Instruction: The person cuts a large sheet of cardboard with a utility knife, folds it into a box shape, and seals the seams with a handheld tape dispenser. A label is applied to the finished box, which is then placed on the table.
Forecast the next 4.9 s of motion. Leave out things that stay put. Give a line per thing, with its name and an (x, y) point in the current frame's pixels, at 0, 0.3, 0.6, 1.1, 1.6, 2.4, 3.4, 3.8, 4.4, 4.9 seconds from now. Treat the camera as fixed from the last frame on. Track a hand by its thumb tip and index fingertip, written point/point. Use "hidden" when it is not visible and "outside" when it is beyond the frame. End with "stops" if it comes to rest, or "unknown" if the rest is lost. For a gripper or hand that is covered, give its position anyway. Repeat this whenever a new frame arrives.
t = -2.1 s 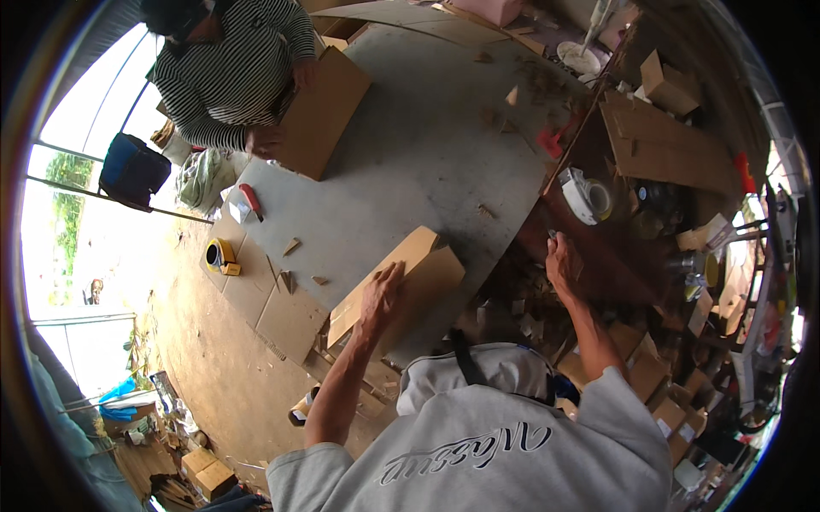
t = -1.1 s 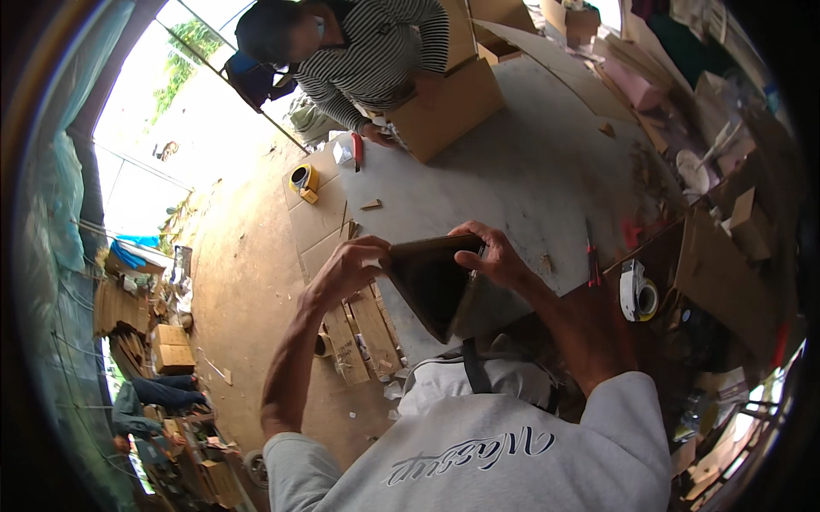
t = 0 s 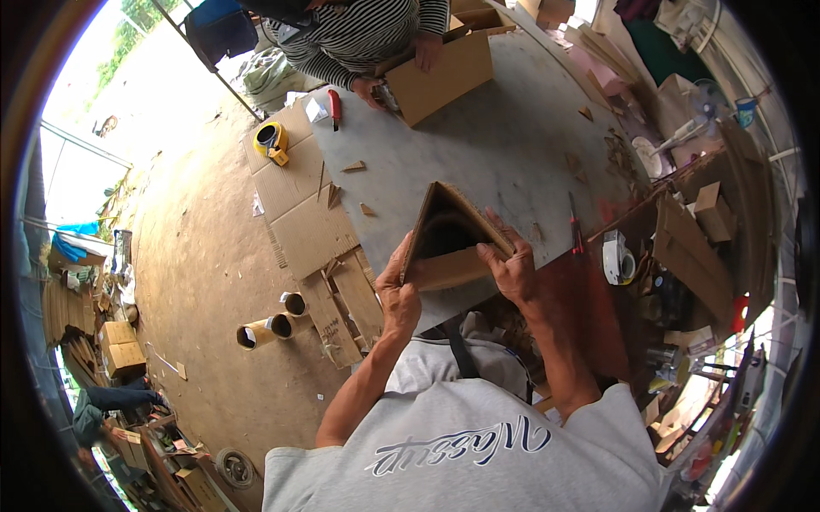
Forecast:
triangular cardboard box: (448, 241) (441, 243) (455, 243) (448, 249) (429, 236) (432, 257) (461, 265) stops
white tape dispenser with yellow roll: (619, 259) (619, 259) (619, 259) (619, 259) (619, 259) (607, 258) (501, 217) (515, 232) (531, 243) (529, 271)
left hand: (414, 273)/(410, 236) (413, 266)/(407, 234) (417, 260)/(421, 230) (442, 193)/(442, 204) (437, 193)/(430, 206) (447, 201)/(434, 213) (461, 197)/(470, 190) (452, 177)/(456, 183) (476, 172)/(477, 181) (467, 162)/(470, 168)
right hand: (479, 246)/(484, 219) (465, 276)/(465, 226) (477, 280)/(475, 225) (478, 280)/(477, 231) (450, 272)/(463, 230) (595, 264)/(609, 265) (507, 247)/(526, 231) (514, 263)/(543, 251) (531, 261)/(561, 260) (543, 266)/(530, 277)

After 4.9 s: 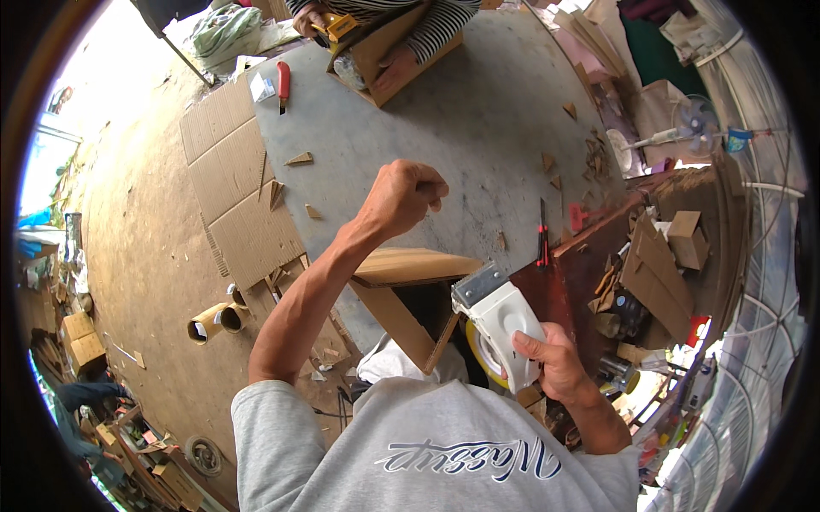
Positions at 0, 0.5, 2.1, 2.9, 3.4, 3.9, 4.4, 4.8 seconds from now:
triangular cardboard box: (418, 300) (418, 300) (429, 296) (418, 287) (418, 286) (416, 283) (407, 276) (406, 281)
white tape dispenser with yellow roll: (497, 328) (488, 337) (490, 342) (490, 353) (483, 354) (456, 351) (452, 338) (449, 335)
left hand: (437, 186)/(441, 193) (429, 206)/(432, 212) (450, 321)/(445, 270) (438, 313)/(436, 266) (435, 319)/(452, 268) (437, 313)/(448, 266) (428, 293)/(432, 256) (433, 286)/(433, 251)
right hand: (515, 336)/(498, 338) (506, 349)/(488, 351) (504, 337)/(484, 341) (503, 348)/(483, 357) (494, 355)/(478, 365) (468, 343)/(450, 353) (453, 326)/(439, 328) (446, 339)/(456, 334)

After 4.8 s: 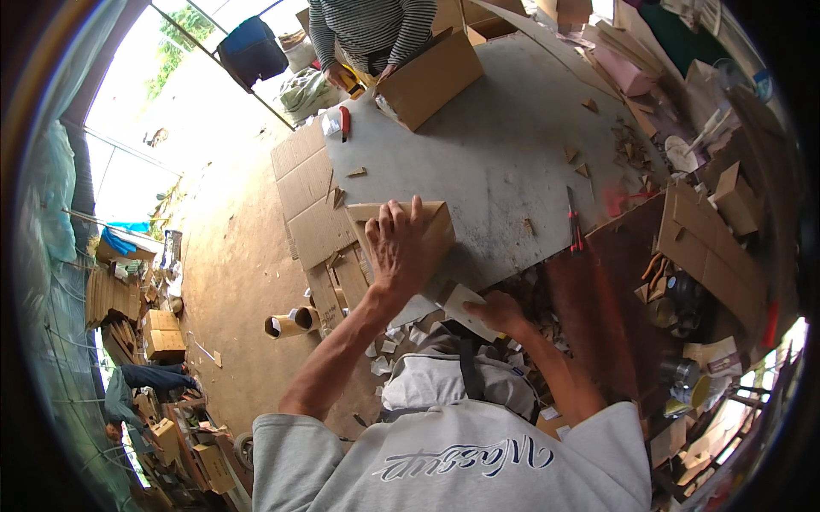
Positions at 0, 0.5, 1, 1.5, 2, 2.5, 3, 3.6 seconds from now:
triangular cardboard box: (407, 234) (389, 222) (378, 218) (378, 218) (378, 218) (378, 218) (382, 218) (391, 224)
white tape dispenser with yellow roll: (468, 308) (501, 281) (458, 249) (441, 257) (436, 254) (437, 250) (439, 274) (435, 280)
left hand: (429, 238)/(415, 198) (415, 265)/(422, 257) (410, 213)/(421, 203) (393, 158)/(394, 163) (407, 193)/(404, 193) (384, 236)/(390, 179) (400, 243)/(391, 191) (401, 242)/(394, 187)
right hand: (462, 310)/(481, 314) (505, 291)/(505, 288) (458, 282)/(481, 265) (446, 253)/(445, 272) (445, 245)/(441, 264) (445, 236)/(441, 257) (449, 272)/(443, 292) (442, 271)/(436, 284)

